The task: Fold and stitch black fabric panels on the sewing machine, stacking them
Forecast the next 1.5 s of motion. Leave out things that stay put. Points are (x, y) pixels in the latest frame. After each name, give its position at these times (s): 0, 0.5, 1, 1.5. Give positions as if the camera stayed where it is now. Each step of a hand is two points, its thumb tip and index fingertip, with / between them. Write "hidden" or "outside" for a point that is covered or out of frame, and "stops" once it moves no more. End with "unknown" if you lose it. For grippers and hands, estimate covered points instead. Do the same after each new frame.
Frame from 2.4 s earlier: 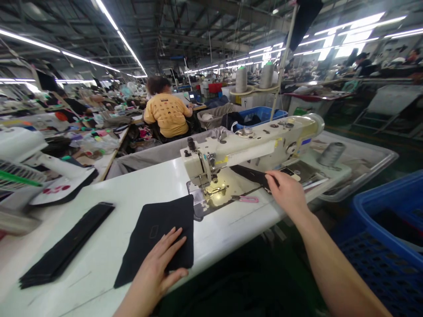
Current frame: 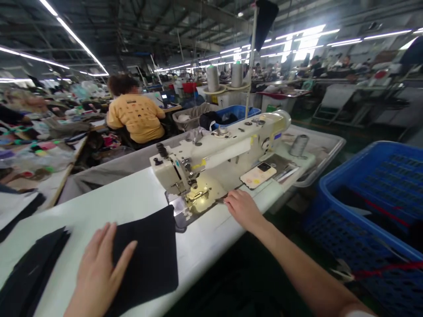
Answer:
pink thread snips: (223, 201) (259, 193) (292, 193) (288, 187)
left hand: (130, 246)/(116, 219) (219, 234)/(222, 212) (257, 184)/(248, 171) (253, 184)/(247, 175)
right hand: (226, 203)/(225, 205) (256, 192)/(258, 188) (298, 185)/(284, 192) (293, 183)/(282, 187)

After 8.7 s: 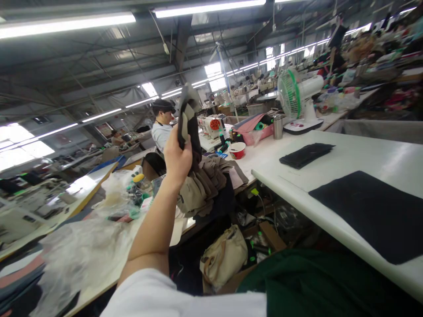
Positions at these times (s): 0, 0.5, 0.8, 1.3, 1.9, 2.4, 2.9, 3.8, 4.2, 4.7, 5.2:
black fabric panel with label: (373, 210) (373, 210) (373, 210) (373, 210) (373, 210) (373, 210) (400, 215) (418, 227) (405, 242) (418, 221) (411, 220)
bundle of black fabric panels: (189, 123) outside outside hidden hidden hidden hidden hidden hidden hidden hidden
left hand: (187, 139)/(184, 128) (414, 202)/(398, 192) outside unknown

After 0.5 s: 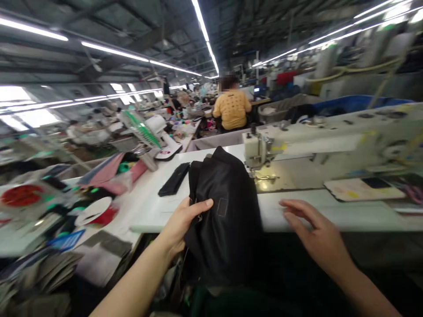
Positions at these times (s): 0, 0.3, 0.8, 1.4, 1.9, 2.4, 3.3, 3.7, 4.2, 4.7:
black fabric panel with label: (216, 193) (216, 193) (216, 193) (216, 193) (216, 193) (229, 198) (235, 201) (236, 212) (235, 196) (234, 196)
bundle of black fabric panels: (225, 211) (276, 220) (315, 218) (309, 187) (315, 180) stops
left hand: (214, 203)/(212, 196) (270, 207)/(268, 200) (290, 198)/(289, 194) (293, 193)/(286, 172) (268, 216)/(270, 202) (223, 234)/(240, 212) (219, 190)/(216, 181) (213, 232)/(227, 217) (219, 193)/(218, 197) (217, 193)/(216, 198)

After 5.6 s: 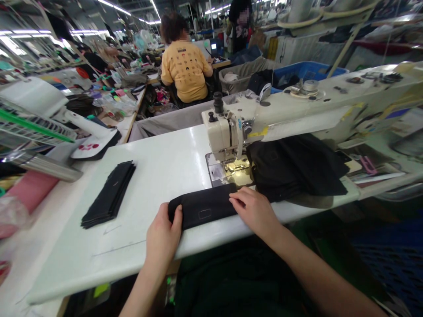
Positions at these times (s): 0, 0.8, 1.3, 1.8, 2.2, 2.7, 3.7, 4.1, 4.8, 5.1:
black fabric panel with label: (204, 206) (204, 206) (206, 210) (203, 212) (203, 212) (210, 209) (214, 171) (213, 171) (211, 166) (211, 166)
left hand: (179, 207)/(174, 214) (180, 207)/(175, 214) (174, 207)/(174, 207) (174, 211)/(173, 204) (184, 216)/(199, 206) (214, 205)/(210, 190) (218, 182)/(223, 169) (219, 181)/(223, 169) (222, 193)/(227, 184) (225, 202)/(231, 191)
right hand: (233, 199)/(228, 198) (233, 199)/(229, 199) (234, 200)/(231, 202) (232, 202)/(232, 202) (236, 205)/(220, 206) (229, 214)/(224, 207) (229, 197)/(226, 192) (230, 196)/(226, 190) stops

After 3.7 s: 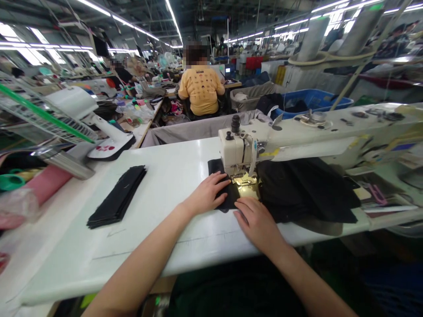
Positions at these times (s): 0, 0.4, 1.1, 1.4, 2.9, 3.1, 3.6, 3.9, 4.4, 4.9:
black fabric panel with label: (223, 183) (223, 183) (220, 178) (221, 178) (215, 166) (214, 164) (203, 181) (200, 199) (201, 204) (201, 203)
left hand: (225, 195)/(230, 183) (226, 194)/(231, 182) (228, 207)/(234, 198) (231, 216)/(237, 205) (226, 192)/(232, 185) (226, 192)/(231, 183) (229, 195)/(231, 186) (227, 199)/(234, 192) (234, 205)/(236, 197) (234, 205)/(237, 195)
right hand: (236, 211)/(233, 206) (237, 211)/(233, 204) (238, 210)/(233, 201) (240, 210)/(234, 203) (239, 205)/(235, 195) (239, 205)/(236, 195) (239, 205)/(235, 196) (238, 202)/(232, 195) (235, 206)/(233, 203) (236, 207)/(233, 202)

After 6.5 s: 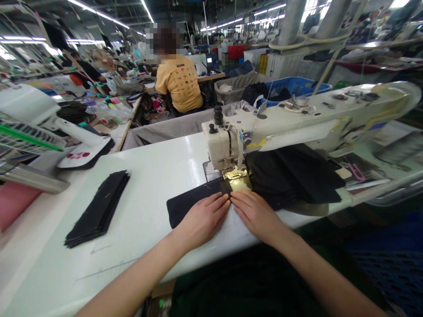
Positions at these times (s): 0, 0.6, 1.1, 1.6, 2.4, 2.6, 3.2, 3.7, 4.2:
black fabric panel with label: (197, 198) (196, 193) (193, 181) (192, 181) (190, 182) (190, 192) (186, 196) (185, 197) (197, 203)
left hand: (225, 216)/(232, 205) (224, 206)/(228, 195) (220, 189)/(225, 182) (219, 189)/(224, 180) (216, 193)/(219, 183) (213, 207)/(218, 195) (204, 204)/(213, 192) (208, 196)/(210, 194) (209, 231)/(210, 233)
right hand: (236, 207)/(228, 201) (231, 197)/(226, 192) (231, 193)/(225, 187) (230, 193)/(226, 187) (231, 194)/(225, 188) (232, 200)/(226, 192) (233, 202)/(227, 196) (233, 202)/(228, 196) (232, 205)/(224, 200)

